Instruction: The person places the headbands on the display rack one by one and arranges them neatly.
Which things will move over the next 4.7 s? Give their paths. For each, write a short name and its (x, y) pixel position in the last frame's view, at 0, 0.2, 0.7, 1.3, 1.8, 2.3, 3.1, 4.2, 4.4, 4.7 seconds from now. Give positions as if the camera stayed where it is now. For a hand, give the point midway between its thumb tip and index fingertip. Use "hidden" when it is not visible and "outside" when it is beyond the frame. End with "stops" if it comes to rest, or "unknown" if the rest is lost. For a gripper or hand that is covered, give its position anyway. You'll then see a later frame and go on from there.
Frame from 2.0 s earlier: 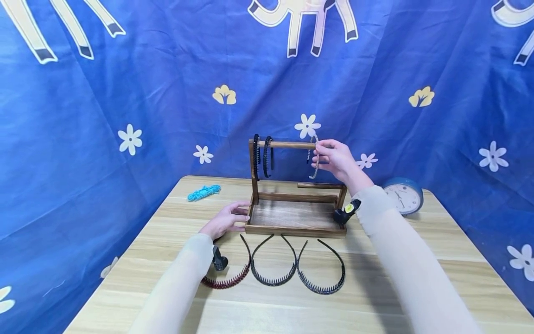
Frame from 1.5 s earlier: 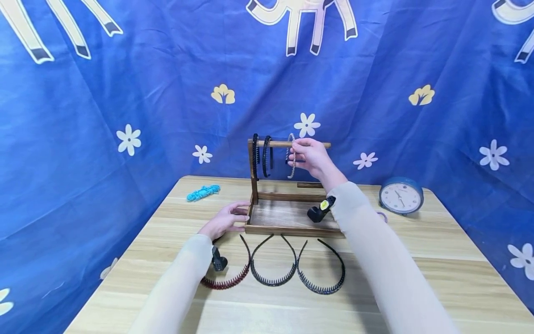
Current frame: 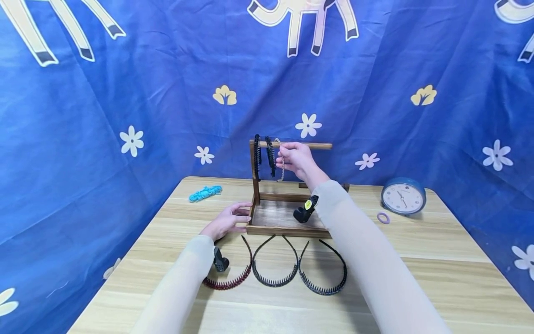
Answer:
blue patterned toothed headband: (323, 275) (323, 275) (323, 275) (323, 275) (323, 275) (323, 275) (322, 274) (331, 266) (335, 263) (339, 256)
right hand: (265, 146) (265, 148) (277, 155) (298, 179) (318, 201) (325, 238) (324, 290) (332, 282) (336, 276) (343, 268)

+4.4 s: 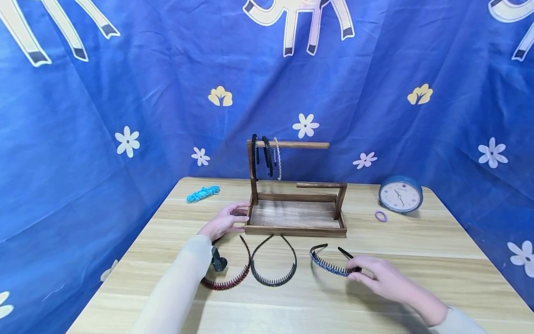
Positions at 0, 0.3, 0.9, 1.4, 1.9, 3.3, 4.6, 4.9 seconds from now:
blue patterned toothed headband: (334, 263) (337, 255) (353, 243) (373, 230) (384, 215) (368, 165) (332, 148) (320, 149)
right hand: (335, 276) (341, 267) (355, 253) (369, 240) (378, 219) (357, 160) (321, 142) (310, 143)

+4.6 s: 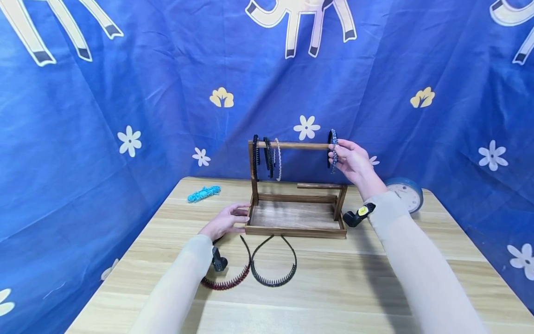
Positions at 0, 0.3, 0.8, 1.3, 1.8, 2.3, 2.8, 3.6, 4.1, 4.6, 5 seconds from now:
blue patterned toothed headband: (333, 149) (321, 150) (300, 152) (291, 156) stops
right hand: (323, 143) (312, 144) (290, 148) (280, 153) (277, 155) (282, 157) (295, 163) unknown

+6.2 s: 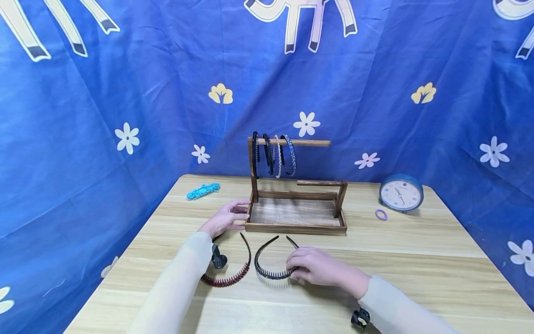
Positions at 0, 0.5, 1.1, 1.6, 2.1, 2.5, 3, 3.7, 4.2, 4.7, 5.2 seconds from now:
black toothed headband: (278, 262) (289, 257) (303, 248) (325, 241) (357, 229) (380, 216) (391, 203) (379, 173) (361, 156) (344, 149) (322, 151)
right hand: (275, 275) (285, 268) (303, 257) (329, 249) (362, 240) (383, 230) (391, 213) (376, 179) (355, 159) (335, 149) (313, 149)

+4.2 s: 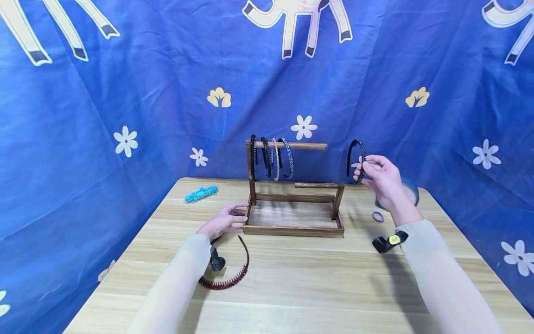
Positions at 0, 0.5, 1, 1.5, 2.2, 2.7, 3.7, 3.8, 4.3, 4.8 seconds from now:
black toothed headband: (357, 159) (340, 152) (319, 154) (304, 154) (299, 157) stops
left hand: (232, 213) (232, 212) (233, 212) (233, 212) (233, 212) (233, 212) (218, 209) (213, 210) (193, 217) (190, 218)
right hand: (352, 162) (332, 152) (311, 152) (295, 154) (289, 157) (300, 158) (269, 211) (262, 217) (233, 245) (215, 270)

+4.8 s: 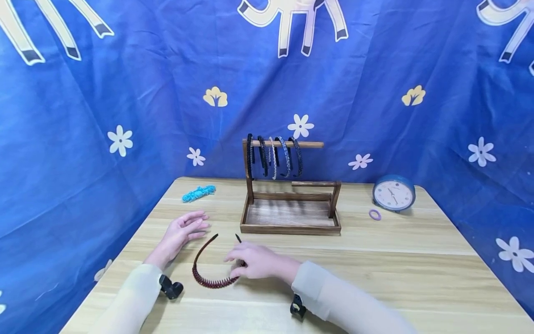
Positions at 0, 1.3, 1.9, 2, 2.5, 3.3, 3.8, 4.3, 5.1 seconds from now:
dark red toothed headband: (219, 265) (245, 263) (278, 244) (287, 241) (333, 220) (375, 191) (368, 170) (354, 153) (322, 152)
left hand: (187, 218) (214, 219) (224, 215) stops
right hand: (212, 270) (244, 276) (279, 259) (288, 255) (334, 239) (375, 206) (365, 182) (349, 163) (314, 157)

